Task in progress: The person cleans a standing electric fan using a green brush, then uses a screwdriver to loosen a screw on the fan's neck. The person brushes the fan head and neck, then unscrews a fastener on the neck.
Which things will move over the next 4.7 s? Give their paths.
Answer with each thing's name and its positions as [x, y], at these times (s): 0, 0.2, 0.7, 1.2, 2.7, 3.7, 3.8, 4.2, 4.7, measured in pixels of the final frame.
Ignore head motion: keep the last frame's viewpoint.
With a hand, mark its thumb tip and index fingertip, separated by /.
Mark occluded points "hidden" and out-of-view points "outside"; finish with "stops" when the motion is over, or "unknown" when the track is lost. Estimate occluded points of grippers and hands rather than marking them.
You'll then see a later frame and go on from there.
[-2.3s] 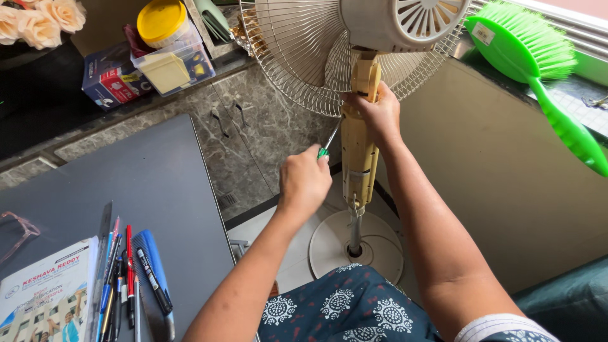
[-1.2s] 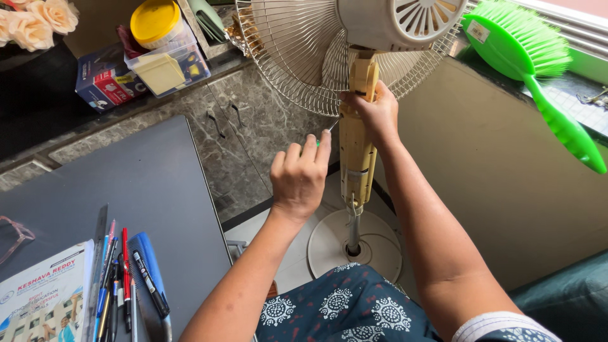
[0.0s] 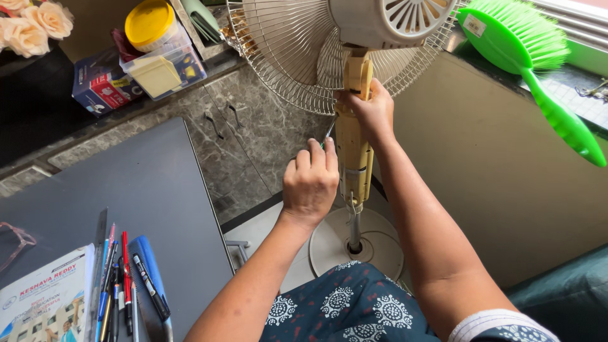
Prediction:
green-handled screwdriver: [319, 149] [313, 146] [312, 147] [309, 143] [311, 145] [310, 146] [310, 147] stops
left hand: [325, 158]/[326, 136] [308, 146]/[307, 129] [316, 152]/[305, 152] [310, 141]/[301, 152] [310, 142]/[302, 145] [309, 141]/[306, 143] [306, 141]/[306, 154] [304, 144]/[304, 139] [317, 159]/[317, 137]

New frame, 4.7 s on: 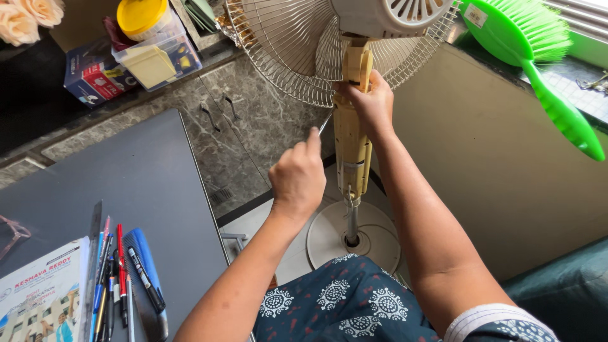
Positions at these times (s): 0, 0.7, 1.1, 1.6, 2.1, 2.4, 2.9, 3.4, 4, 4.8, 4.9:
green-handled screwdriver: [312, 143] [311, 144] [315, 148] [314, 146] [312, 148] [318, 153] [317, 146] [321, 151] [312, 144] stops
left hand: [315, 153]/[314, 131] [310, 145]/[312, 139] [307, 142]/[316, 135] [313, 147]/[314, 131] [304, 147]/[311, 133] [315, 145]/[326, 151] [324, 152]/[315, 142] [317, 145]/[331, 143] [303, 140]/[317, 128] [322, 149]/[321, 141] [318, 152]/[314, 136]

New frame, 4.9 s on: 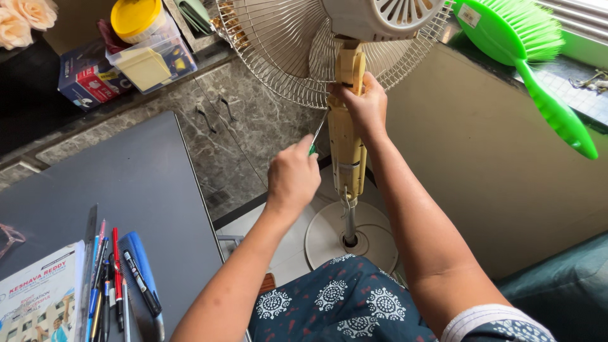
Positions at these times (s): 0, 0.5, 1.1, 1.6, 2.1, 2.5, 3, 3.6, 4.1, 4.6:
green-handled screwdriver: [312, 149] [315, 149] [319, 149] [328, 153] [323, 152] [314, 150] [322, 152] [320, 151] [325, 154] [331, 153]
left hand: [314, 154]/[310, 137] [307, 145]/[319, 141] [319, 148]/[320, 139] [321, 145]/[332, 130] [320, 146]/[330, 132] [313, 143]/[308, 127] [317, 148]/[326, 143] [319, 154]/[316, 133] [324, 150]/[323, 138] [330, 149]/[337, 143]

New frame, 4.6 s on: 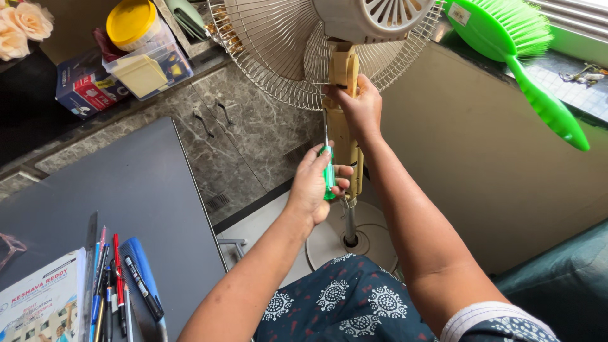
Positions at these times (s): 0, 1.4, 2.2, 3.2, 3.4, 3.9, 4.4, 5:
green-handled screwdriver: [328, 155] [315, 153] [312, 150] [309, 152] [310, 153] [309, 155] [303, 149] [308, 149]
left hand: [326, 151]/[333, 145] [310, 151]/[319, 141] [317, 161]/[311, 137] [305, 149]/[316, 137] [307, 150]/[317, 140] [307, 147]/[323, 153] [295, 145]/[309, 146] [309, 153]/[303, 133]
right hand: [328, 89]/[337, 83] [333, 87]/[346, 87] [356, 80]/[352, 91] [335, 129]/[321, 111] [323, 132]/[320, 112] [327, 125]/[324, 112] [336, 87]/[349, 78] [336, 90]/[345, 78]

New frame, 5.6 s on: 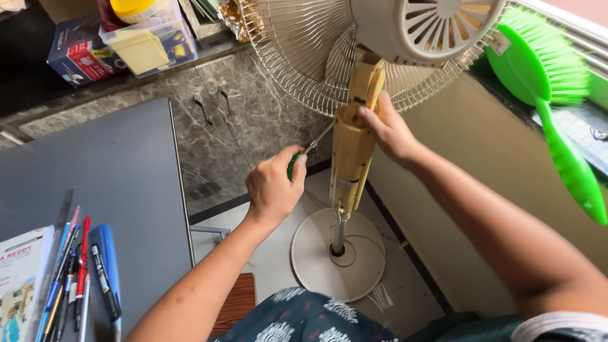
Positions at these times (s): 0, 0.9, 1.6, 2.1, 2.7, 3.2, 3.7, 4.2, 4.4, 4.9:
green-handled screwdriver: [299, 157] [300, 161] [322, 171] [305, 162] [309, 169] [307, 158] stops
left hand: [302, 158]/[300, 150] [297, 151]/[311, 158] [319, 176]/[326, 160] [297, 159]/[311, 146] [301, 162]/[317, 164] [311, 164]/[314, 144] [302, 162]/[311, 165] [308, 165]/[303, 149] [312, 171]/[313, 155] [301, 158]/[307, 164]

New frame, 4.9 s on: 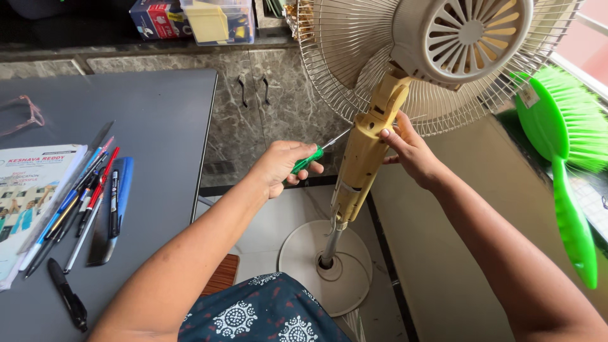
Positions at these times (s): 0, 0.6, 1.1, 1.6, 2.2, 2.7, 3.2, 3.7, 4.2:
green-handled screwdriver: [316, 153] [314, 150] [320, 152] [326, 160] [321, 154] [327, 153] [326, 153] [326, 149] [321, 152]
left hand: [314, 147]/[317, 155] [307, 145]/[314, 147] [325, 159]/[320, 149] [323, 160]/[326, 153] [320, 166]/[325, 141] [323, 153]/[329, 147] [324, 149]/[328, 150] [320, 163]/[333, 142] [327, 153]/[317, 138]
right hand: [383, 130]/[384, 107] [382, 128]/[384, 103] [382, 127]/[385, 102] [382, 129]/[384, 104] [381, 130]/[383, 105] [382, 127]/[384, 105] [383, 127]/[385, 102] [380, 132]/[393, 107] [345, 156]/[327, 138]

